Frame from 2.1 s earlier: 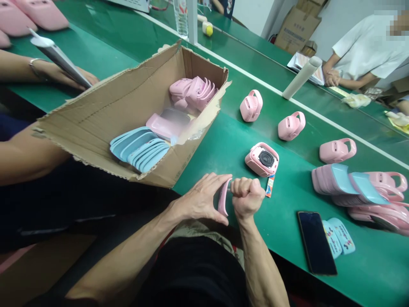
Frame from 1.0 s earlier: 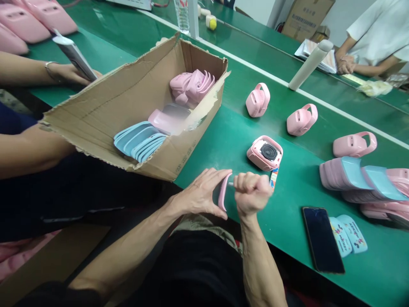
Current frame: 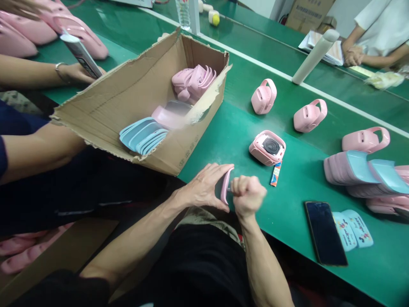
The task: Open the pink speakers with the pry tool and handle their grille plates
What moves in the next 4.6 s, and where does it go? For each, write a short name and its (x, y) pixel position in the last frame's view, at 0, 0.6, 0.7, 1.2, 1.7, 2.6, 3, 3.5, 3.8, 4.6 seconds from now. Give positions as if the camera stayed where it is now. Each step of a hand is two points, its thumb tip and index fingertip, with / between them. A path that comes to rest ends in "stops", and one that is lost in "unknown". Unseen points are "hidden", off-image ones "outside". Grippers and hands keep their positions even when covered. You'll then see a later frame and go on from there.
pink grille plate with black backing: (224, 187) (224, 186) (224, 187) (225, 189) (225, 192) (219, 179) (220, 177) (227, 179) (229, 180) (232, 195)
thin white-handled pry tool: (231, 190) (231, 192) (232, 198) (238, 190) (239, 181) (246, 188) hidden hidden hidden (257, 198)
left hand: (230, 209)/(235, 166) (229, 209)/(235, 166) (229, 209)/(235, 167) (229, 214)/(236, 169) (229, 216)/(238, 170) (210, 183)/(229, 163) (201, 164)/(238, 166) (211, 167)/(245, 169) (213, 170)/(246, 169) (234, 218)/(250, 175)
right hand: (257, 175)/(250, 198) (255, 183)/(248, 206) (256, 184)/(248, 208) (265, 177)/(255, 199) (262, 171)/(253, 191) (262, 168)/(254, 184) (237, 191)/(232, 188) (240, 195)/(235, 194) (241, 195)/(236, 196) (290, 190)/(273, 210)

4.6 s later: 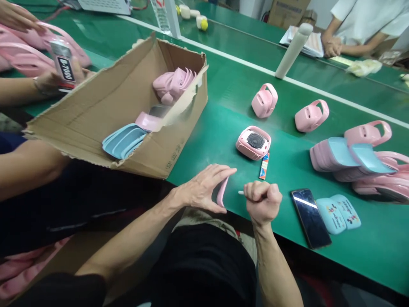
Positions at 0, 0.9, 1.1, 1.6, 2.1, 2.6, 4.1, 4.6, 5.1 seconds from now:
thin white-handled pry tool: (243, 193) (231, 182) (232, 179) (232, 179) (235, 184) (233, 180) (231, 180) (232, 181) (237, 182)
left hand: (224, 215)/(237, 172) (225, 213)/(235, 172) (225, 212)/(234, 171) (225, 212)/(234, 170) (226, 211)/(234, 169) (226, 210)/(233, 169) (226, 212)/(233, 170) (227, 213)/(234, 171) (224, 209)/(230, 166)
right hand: (272, 182)/(260, 203) (260, 174)/(245, 195) (257, 171)/(245, 193) (257, 172)/(245, 194) (253, 172)/(244, 193) (255, 169)/(245, 189) (254, 167)/(244, 187) (256, 166)/(246, 186) (260, 165)/(250, 182)

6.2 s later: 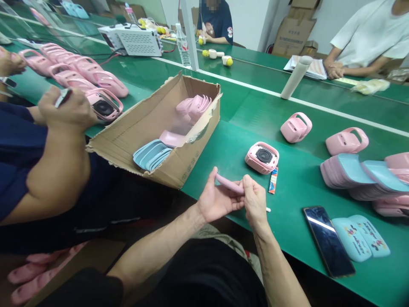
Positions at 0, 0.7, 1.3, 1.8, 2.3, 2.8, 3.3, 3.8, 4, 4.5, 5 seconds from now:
pink grille plate with black backing: (229, 184) (229, 184) (229, 185) (228, 179) (229, 179) (228, 180) (234, 185) (235, 187) (236, 188) stops
left hand: (215, 167)/(244, 182) (215, 168)/(241, 183) (215, 168)/(239, 182) (214, 163)/(239, 175) (212, 165)/(238, 174) (222, 172)/(230, 172) (227, 178)/(232, 174) (229, 178)/(234, 175) (230, 180)/(236, 179) (230, 176)/(237, 178) (232, 175)/(238, 180)
right hand: (245, 175)/(239, 191) (243, 184)/(237, 193) (243, 187)/(238, 190) (234, 193)/(230, 191) (233, 193)/(230, 191) (232, 194)/(230, 190) (246, 185)/(247, 182) (247, 185)/(246, 182) (248, 185)/(248, 184) (249, 186)/(249, 186) (251, 188)/(251, 188)

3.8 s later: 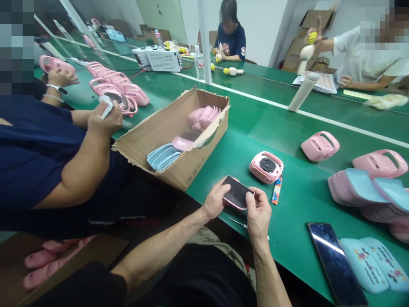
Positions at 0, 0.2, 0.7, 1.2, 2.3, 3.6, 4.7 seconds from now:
pink grille plate with black backing: (237, 194) (238, 195) (239, 196) (240, 196) (243, 196) (236, 201) (207, 291)
thin white-handled pry tool: (250, 229) (250, 229) (250, 229) (250, 229) (250, 229) (237, 243) (231, 286)
left hand: (231, 184)/(237, 182) (233, 186)/(238, 186) (233, 182)/(239, 184) (235, 181)/(240, 186) (239, 178)/(241, 183) (241, 184)/(241, 187) (229, 286)/(225, 290)
right hand: (248, 192)/(248, 189) (250, 193)/(250, 192) (251, 194)/(251, 194) (253, 195)/(253, 196) (256, 197)/(255, 197) (236, 231)/(248, 238) (234, 287)/(229, 303)

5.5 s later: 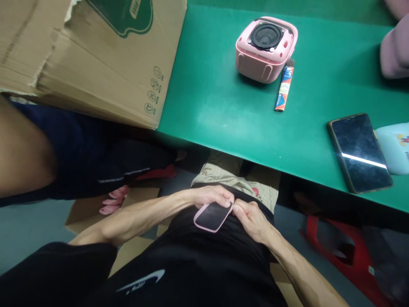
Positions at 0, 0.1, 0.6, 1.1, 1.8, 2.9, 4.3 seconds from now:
pink grille plate with black backing: (213, 216) (212, 215) (210, 220) (211, 219) (210, 221) (208, 221) (225, 215)
left hand: (232, 207)/(228, 210) (231, 208)/(227, 210) (230, 208)/(224, 210) (230, 207)/(224, 210) (230, 208)/(223, 210) (228, 208)/(224, 212) (235, 196)/(232, 201)
right hand: (233, 206)/(241, 219) (233, 207)/(241, 220) (230, 207)/(240, 219) (230, 207)/(242, 219) (230, 206)/(243, 218) (229, 209)/(243, 219) (244, 195)/(241, 206)

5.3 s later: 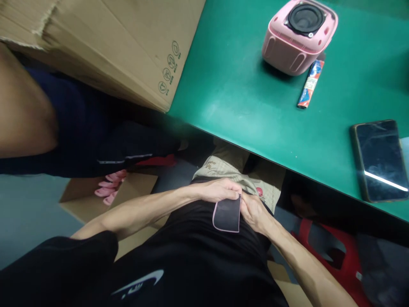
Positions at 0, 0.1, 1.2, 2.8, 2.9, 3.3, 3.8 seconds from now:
pink grille plate with black backing: (227, 213) (227, 213) (225, 214) (233, 197) (235, 199) (283, 186) (378, 174)
thin white-handled pry tool: hidden hidden hidden (277, 192) (324, 176) (404, 100) (404, 100)
left hand: (243, 199)/(235, 202) (244, 199)/(234, 202) (243, 200)/(234, 203) (244, 179)/(240, 185) (250, 178)/(244, 183) (302, 126)/(292, 139) unknown
right hand: (237, 200)/(236, 206) (238, 200)/(237, 207) (238, 200)/(241, 210) (284, 196)/(269, 194) (311, 179)/(292, 172) (402, 184)/(349, 133) (361, 156)/(292, 115)

